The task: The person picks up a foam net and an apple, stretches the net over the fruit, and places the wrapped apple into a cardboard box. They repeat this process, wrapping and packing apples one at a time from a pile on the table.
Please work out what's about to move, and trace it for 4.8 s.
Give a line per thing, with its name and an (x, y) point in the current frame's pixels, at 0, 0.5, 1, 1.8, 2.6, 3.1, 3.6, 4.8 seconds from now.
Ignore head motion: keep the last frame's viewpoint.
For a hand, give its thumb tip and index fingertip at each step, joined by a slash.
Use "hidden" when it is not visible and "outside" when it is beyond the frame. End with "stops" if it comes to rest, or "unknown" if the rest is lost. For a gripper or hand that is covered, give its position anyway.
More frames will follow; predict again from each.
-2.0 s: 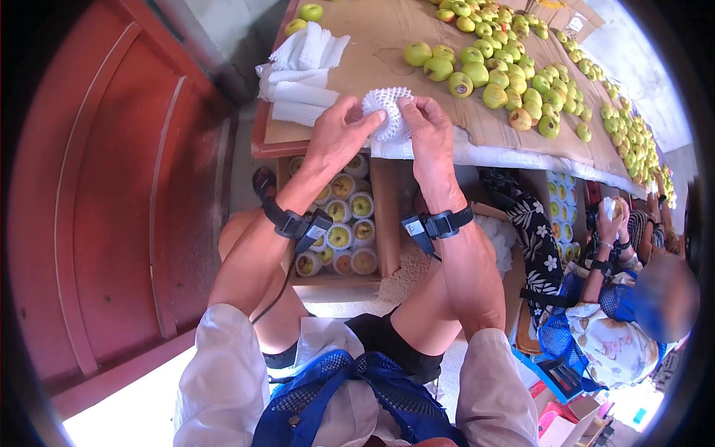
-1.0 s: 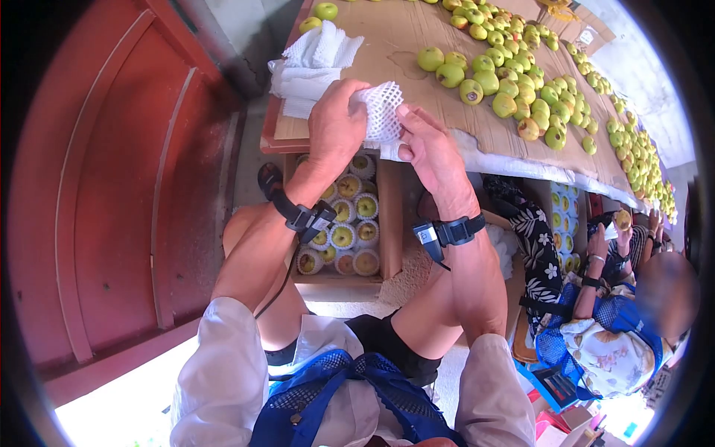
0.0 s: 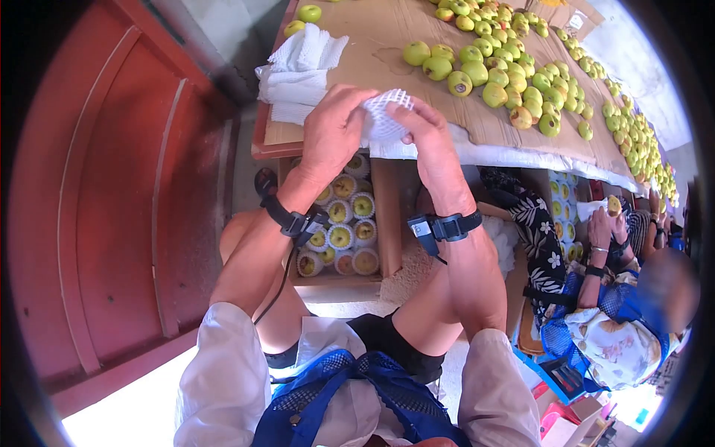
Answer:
white foam net sleeve: (385, 116) (382, 113) (396, 114) (392, 123) (328, 78) (309, 78) stops
green apple: (437, 68) (437, 68) (437, 68) (437, 68) (437, 68) (437, 68) (431, 68) (412, 94)
left hand: (358, 110)/(373, 91) (360, 109)/(365, 90) (351, 95)/(372, 100) (370, 108)/(384, 103) (296, 69)/(309, 54) (275, 71)/(293, 55) (271, 74)/(292, 57) (278, 72)/(294, 56)
right hand: (393, 106)/(385, 104) (401, 105)/(390, 101) (415, 96)/(398, 94) (409, 92)/(396, 99) (463, 68)/(455, 63) (449, 86)/(447, 59) (448, 78)/(434, 55) (421, 109)/(418, 78)

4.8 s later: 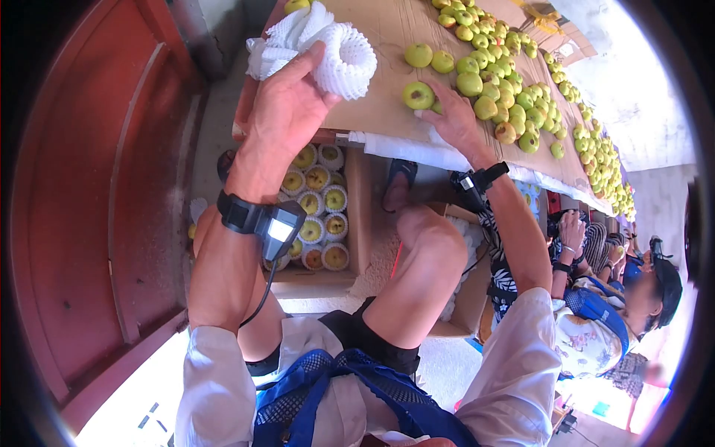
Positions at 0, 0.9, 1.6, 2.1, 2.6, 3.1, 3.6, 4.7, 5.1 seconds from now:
white foam net sleeve: (345, 61) (337, 61) (330, 55) (333, 57) (361, 68) (380, 84) (399, 89) (379, 106) (383, 103)
green apple: (418, 96) (415, 87) (380, 106) (383, 105) (384, 111) (384, 111) (384, 111) (382, 105) (385, 103)
left hand: (313, 45)/(326, 32) (305, 49)/(315, 31) (292, 43)/(311, 29) (299, 42)/(318, 27) (322, 52)/(341, 39) (355, 69)/(369, 60) (373, 68)/(385, 69) (362, 86)/(363, 95) (361, 84)/(363, 91)
right hand: (422, 112)/(426, 82) (414, 102)/(424, 78) (381, 122)/(391, 97) (381, 120)/(392, 100) (403, 78)/(383, 78) (420, 71)/(400, 70) (432, 76)/(416, 76) (405, 88)/(404, 98) (409, 86)/(410, 96)

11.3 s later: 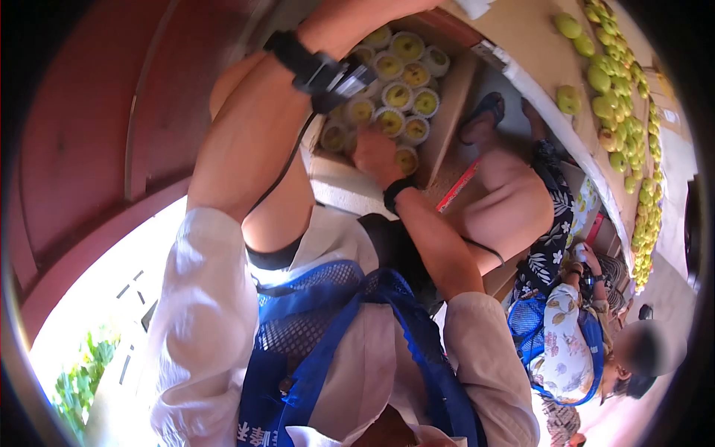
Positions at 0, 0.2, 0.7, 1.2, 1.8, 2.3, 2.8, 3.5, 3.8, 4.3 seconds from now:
left hand: outside outside (510, 1)/(497, 17) (595, 84)/(600, 103) (576, 69)/(575, 77) (566, 66)/(566, 76) (561, 62)/(556, 70) (535, 50)/(537, 60) (514, 54)/(503, 55) (473, 21)/(475, 4)
right hand: (359, 144)/(362, 128) (361, 140)/(362, 129) (447, 92)/(427, 97) unknown

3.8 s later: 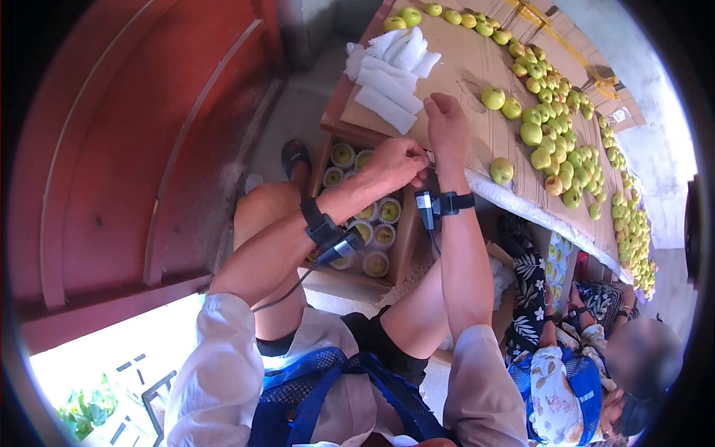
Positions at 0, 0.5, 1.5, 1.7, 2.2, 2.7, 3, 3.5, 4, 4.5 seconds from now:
white foam net sleeve: (385, 110) (387, 106) (450, 104) (451, 106) (460, 114) (465, 126) (473, 132) (469, 122) (458, 117) (456, 127)
left hand: (425, 158)/(420, 161) (396, 141)/(397, 124) (442, 109)/(438, 97) (441, 110)/(436, 101) (437, 111)/(440, 101) (433, 122)/(445, 111) (443, 143)/(454, 124) (449, 136)/(450, 116) (442, 121)/(448, 112) (443, 113)/(448, 115)
right hand: (427, 101)/(434, 97) (416, 97)/(425, 94) (465, 131)/(460, 129) (465, 135)/(461, 132) (480, 129)/(468, 129) (471, 136)/(465, 126) (475, 135)/(470, 126) (465, 143)/(468, 129) (460, 132)/(463, 123) (475, 130)/(464, 125)

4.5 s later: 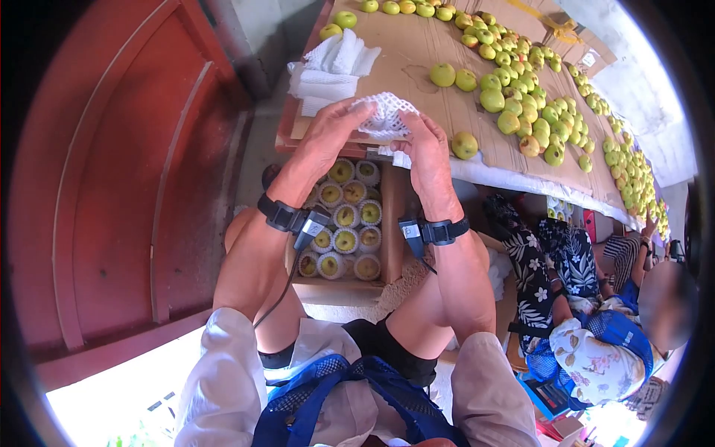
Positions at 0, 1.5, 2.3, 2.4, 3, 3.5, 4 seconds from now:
left hand: (368, 106)/(377, 106) (369, 103)/(384, 95) (373, 108)/(382, 107) (372, 110)/(379, 109) (382, 114)/(379, 114) (363, 120)/(367, 110) (358, 116)/(358, 105)
right hand: (405, 113)/(395, 111) (422, 110)/(402, 100) (411, 117)/(402, 118) (409, 118)/(401, 121) (413, 115)/(406, 120) (392, 121)/(388, 114) (391, 127)/(390, 120)

